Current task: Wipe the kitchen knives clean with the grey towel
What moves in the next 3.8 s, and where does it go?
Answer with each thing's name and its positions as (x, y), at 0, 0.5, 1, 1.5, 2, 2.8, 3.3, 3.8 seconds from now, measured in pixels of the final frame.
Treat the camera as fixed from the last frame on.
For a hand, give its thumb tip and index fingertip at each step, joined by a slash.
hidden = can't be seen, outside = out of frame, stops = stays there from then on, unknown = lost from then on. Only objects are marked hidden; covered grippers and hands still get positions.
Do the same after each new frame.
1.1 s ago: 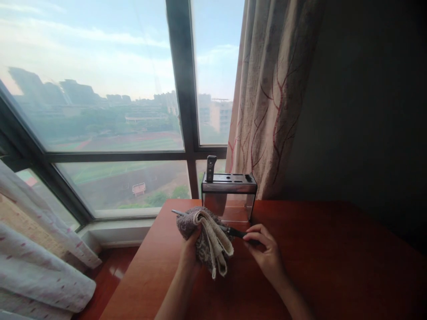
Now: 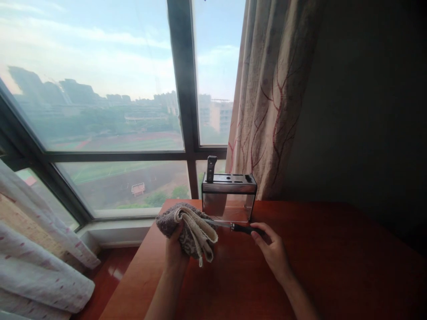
grey towel: (188, 230) (208, 237) (220, 245) (219, 245) (207, 241) (191, 236) (194, 240) (193, 240)
black-handled honing steel: (225, 225) (217, 226) (217, 225) (216, 227) (218, 225) (221, 231) (228, 228) (227, 228)
left hand: (184, 221)/(186, 218) (205, 228)/(205, 225) (220, 236)/(216, 228) (217, 234)/(215, 228) unknown
right hand: (253, 233)/(251, 227) (248, 240)/(246, 236) (253, 235)/(244, 244) (243, 245)/(239, 237) (247, 241)/(242, 235) (251, 239)/(246, 233) (263, 229)/(257, 226) (255, 232)/(252, 229)

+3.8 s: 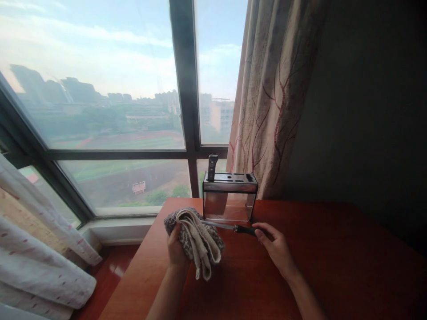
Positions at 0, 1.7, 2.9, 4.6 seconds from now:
grey towel: (194, 238) (196, 235) (214, 245) hidden
black-handled honing steel: (228, 227) (218, 233) (215, 229) (219, 229)
left hand: (181, 222)/(186, 220) (183, 223)/(187, 221) (208, 225)/(211, 224) unknown
right hand: (256, 231)/(253, 228) (246, 239)/(240, 246) (241, 246)/(236, 246) (241, 247)/(235, 239)

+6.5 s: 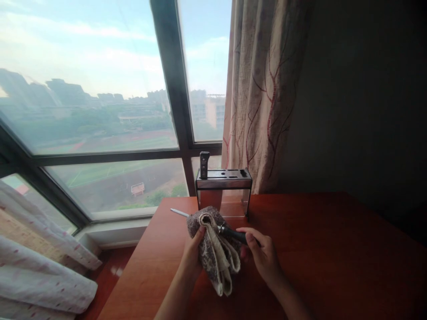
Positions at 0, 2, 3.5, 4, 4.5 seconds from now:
grey towel: (213, 246) (215, 248) (182, 235) (175, 235) (169, 235)
black-handled honing steel: (215, 227) (214, 226) (202, 244) stops
left hand: (205, 226)/(212, 224) (210, 228)/(214, 227) (162, 223)/(168, 216) unknown
right hand: (246, 234)/(236, 233) (232, 249)/(226, 237) (229, 250)/(219, 247) (235, 243)/(224, 245) (234, 246)/(225, 246)

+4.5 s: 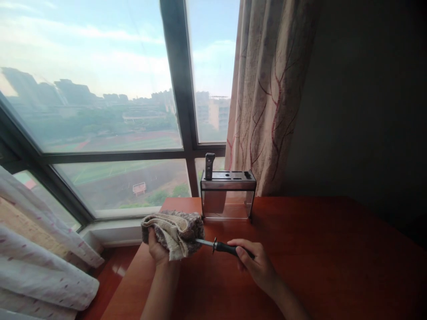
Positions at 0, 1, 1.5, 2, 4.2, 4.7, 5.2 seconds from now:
grey towel: (173, 234) (210, 240) (186, 231) (210, 241) (234, 234) (273, 219) (266, 228)
black-handled honing steel: (207, 244) (214, 231) (217, 235) (214, 235) (229, 231) (256, 230) (256, 246)
left hand: (150, 226)/(160, 216) (203, 224)/(210, 223) (170, 223)/(177, 212) (205, 223)/(216, 221) (221, 233)/(221, 219) (232, 237)/(232, 229) (253, 257)/(254, 271)
right hand: (239, 247)/(229, 247) (238, 246)/(229, 240) (246, 238)/(237, 238) (233, 253)/(226, 244) unknown

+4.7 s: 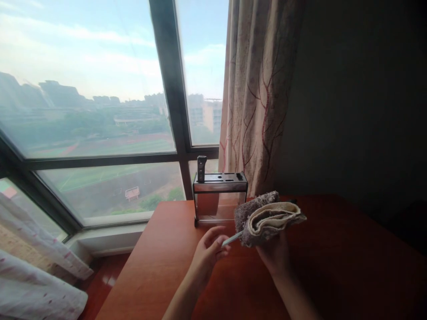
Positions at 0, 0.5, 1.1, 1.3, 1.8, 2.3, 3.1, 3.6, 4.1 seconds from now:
grey towel: (265, 219) (258, 228) (249, 226) (248, 229) (253, 234) (252, 234) (250, 234) (252, 241) (255, 245)
black-handled honing steel: (248, 230) (248, 247) (239, 233) (237, 237) (238, 237) (242, 241) (241, 244) (240, 249) (243, 248)
left hand: (224, 239)/(225, 231) (245, 258)/(246, 271) (235, 252)/(235, 260) (232, 252)/(230, 266) (228, 252)/(233, 264) (238, 264)/(238, 277) (235, 259)/(237, 270) (233, 262)/(233, 275) (234, 263)/(235, 276)
right hand: (280, 222)/(270, 215) (270, 225)/(264, 224) (247, 224)/(250, 216) (247, 227)/(247, 224) (261, 229)/(252, 227) (249, 231)/(252, 223) (255, 228)/(251, 225) (258, 234)/(248, 238) (262, 229)/(245, 239)

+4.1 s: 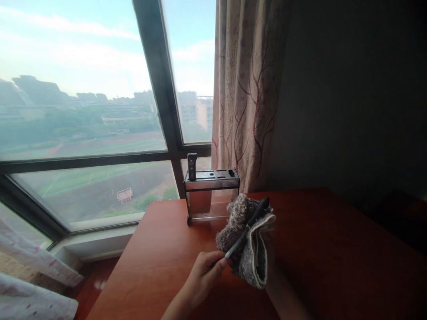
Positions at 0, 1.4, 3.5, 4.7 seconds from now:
grey towel: (248, 240) (242, 230) (242, 234) hidden
black-handled honing steel: (236, 244) (230, 246) (231, 237) (231, 239)
left hand: (227, 260)/(228, 272) (225, 254)/(230, 270) (223, 251)/(225, 264) (227, 251)/(229, 264)
right hand: (254, 224)/(237, 235) (242, 231)/(244, 218) (247, 227)/(242, 227) unknown

